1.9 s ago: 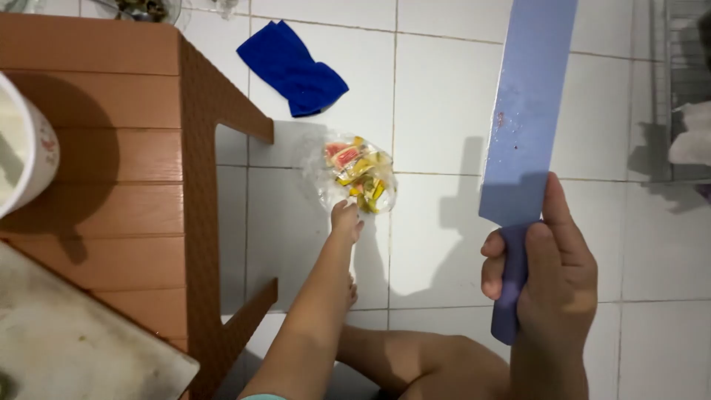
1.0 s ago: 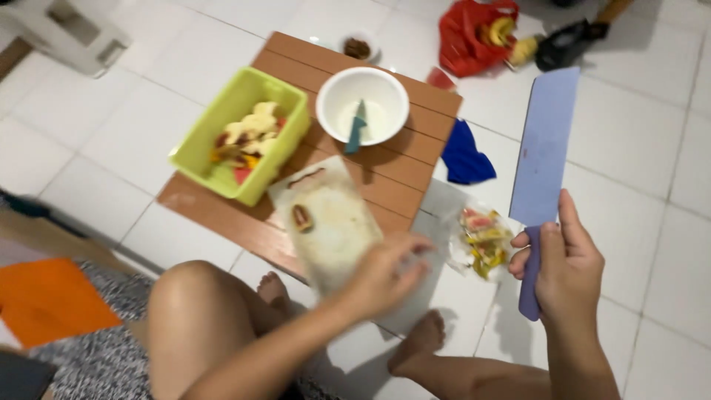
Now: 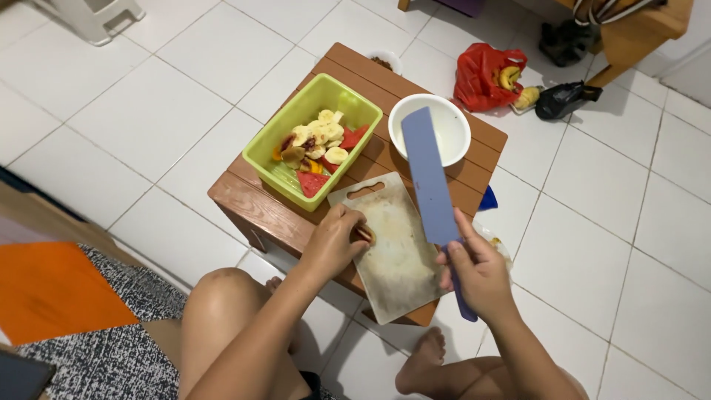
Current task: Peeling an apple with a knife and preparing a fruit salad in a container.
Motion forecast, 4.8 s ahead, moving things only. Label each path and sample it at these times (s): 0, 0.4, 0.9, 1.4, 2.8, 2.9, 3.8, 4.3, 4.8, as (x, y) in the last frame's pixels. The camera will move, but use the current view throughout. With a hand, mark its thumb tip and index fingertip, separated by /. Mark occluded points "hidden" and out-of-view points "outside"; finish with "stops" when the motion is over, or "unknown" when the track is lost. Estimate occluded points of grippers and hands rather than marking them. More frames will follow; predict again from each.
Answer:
large lavender kitchen knife: (434, 202) (418, 210) (411, 211) (406, 212) (410, 211) stops
small red-brown fruit slice: (364, 233) (373, 225) (381, 214) (379, 213) (385, 213) (383, 212) (389, 210) stops
left hand: (366, 248)/(361, 221) (379, 235)/(379, 211) (386, 222)/(382, 206) (383, 221)/(383, 207) (386, 217)/(383, 209) (383, 214)/(380, 205) (377, 209)/(382, 204) (372, 208)/(382, 197) (377, 209)/(386, 200)
right hand: (453, 248)/(455, 212) (437, 254)/(438, 218) (426, 259)/(431, 224) (421, 261)/(426, 224) (429, 246)/(428, 215) (429, 248)/(426, 217) (433, 241)/(430, 213) stops

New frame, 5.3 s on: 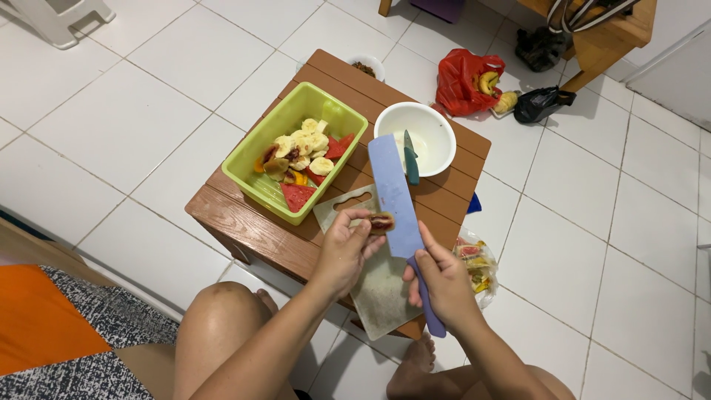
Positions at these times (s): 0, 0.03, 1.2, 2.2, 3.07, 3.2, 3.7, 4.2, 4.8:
small red-brown fruit slice: (381, 222) (382, 223) (386, 225) (389, 222) (394, 224) stops
thin green-brown fruit peel: hidden hidden hidden hidden hidden hidden (386, 251) (385, 249) (383, 236)
left hand: (365, 219)/(369, 215) (366, 220)/(370, 216) (370, 222)/(376, 217) (373, 222)/(377, 225) (376, 224)/(390, 220) (376, 225)/(390, 222) (377, 222)/(390, 228) (381, 225)/(389, 229) (383, 227)/(383, 229)

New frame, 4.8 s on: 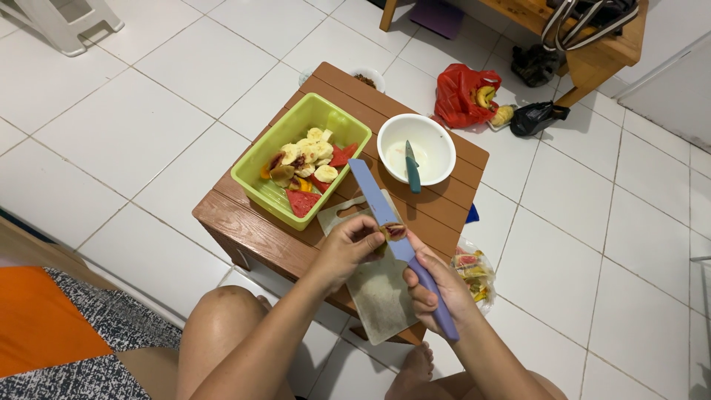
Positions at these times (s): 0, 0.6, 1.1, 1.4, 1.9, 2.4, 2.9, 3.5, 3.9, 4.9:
large lavender kitchen knife: (396, 236) (335, 133) (361, 132) (433, 181) (585, 238) (644, 276) (615, 267) (508, 216) (418, 142) (416, 141)
small red-brown fruit slice: (396, 231) (337, 150) hidden hidden hidden hidden hidden hidden hidden hidden
thin green-brown fruit peel: (382, 242) (367, 225) (353, 210) (363, 214) (424, 291) (464, 326) hidden hidden hidden hidden
left hand: (382, 233)/(383, 235) (382, 228)/(383, 229) (346, 199)/(357, 199) (342, 203)/(363, 190) (415, 276)/(425, 264) (465, 311)/(466, 318) (447, 299)/(440, 298) (503, 324)/(505, 305) (392, 262)/(397, 260) (398, 247)/(400, 242)
right hand: (424, 253)/(406, 231) (355, 174)/(350, 138) (375, 160)/(375, 126) (453, 213)/(453, 178) (599, 278)/(600, 247) (649, 313)/(655, 289) (624, 310)/(625, 286) (514, 271)/(523, 236) (428, 181)/(434, 148) (464, 209)/(480, 180)

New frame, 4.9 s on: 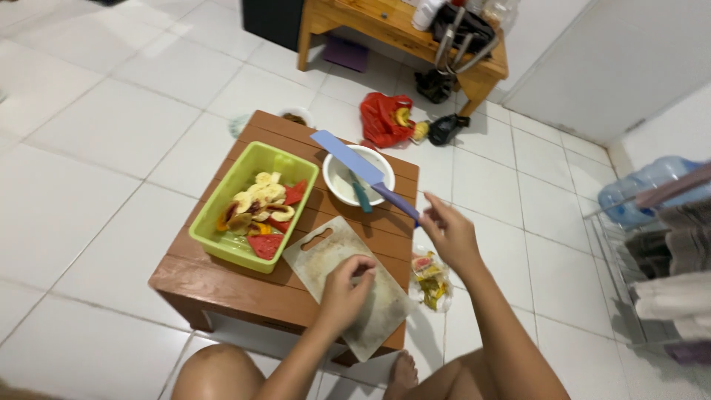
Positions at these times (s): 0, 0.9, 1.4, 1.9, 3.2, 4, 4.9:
right hand: (420, 221)/(426, 193) (423, 302)/(419, 290) unknown

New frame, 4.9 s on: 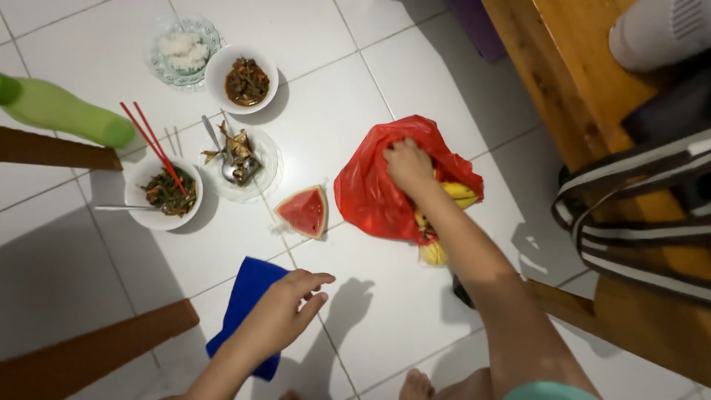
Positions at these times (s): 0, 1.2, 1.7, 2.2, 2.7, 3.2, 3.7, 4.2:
left hand: (324, 297)/(332, 280) (353, 200)/(356, 195) (344, 183)/(342, 182) (339, 207)/(336, 208) (371, 215)/(369, 197) (334, 212)/(332, 208) (359, 213)/(353, 208) (372, 167)/(361, 158)
right hand: (392, 160)/(391, 159) (414, 143)/(410, 143) (415, 133)/(412, 129) (391, 181)/(398, 178) (365, 223)/(358, 215) (399, 198)/(391, 192) (396, 214)/(388, 206) (398, 226)/(386, 207)

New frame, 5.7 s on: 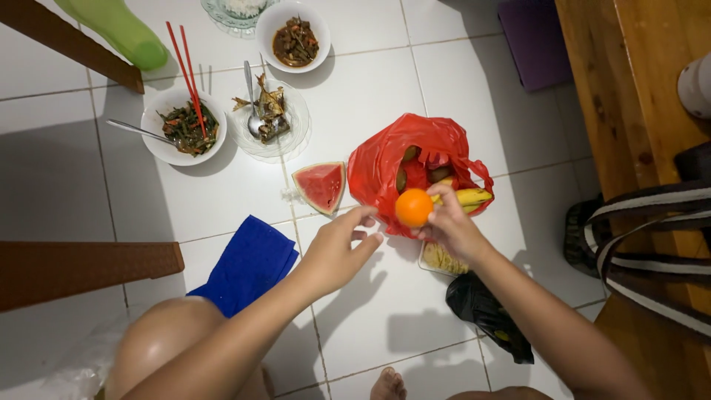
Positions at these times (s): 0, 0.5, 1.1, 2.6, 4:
orange: (413, 208) (376, 238) (365, 244) (333, 221) (303, 204)
red apple: hidden hidden hidden (354, 255) (337, 242)
left hand: (381, 239)/(378, 213) (385, 261)/(379, 222) (377, 260)/(362, 228) (329, 212)/(359, 211) (287, 197)/(337, 192)
right hand: (430, 212)/(430, 194) (406, 246)/(398, 189) (403, 218)/(394, 203) (378, 287)/(392, 247) (447, 154)/(447, 144)

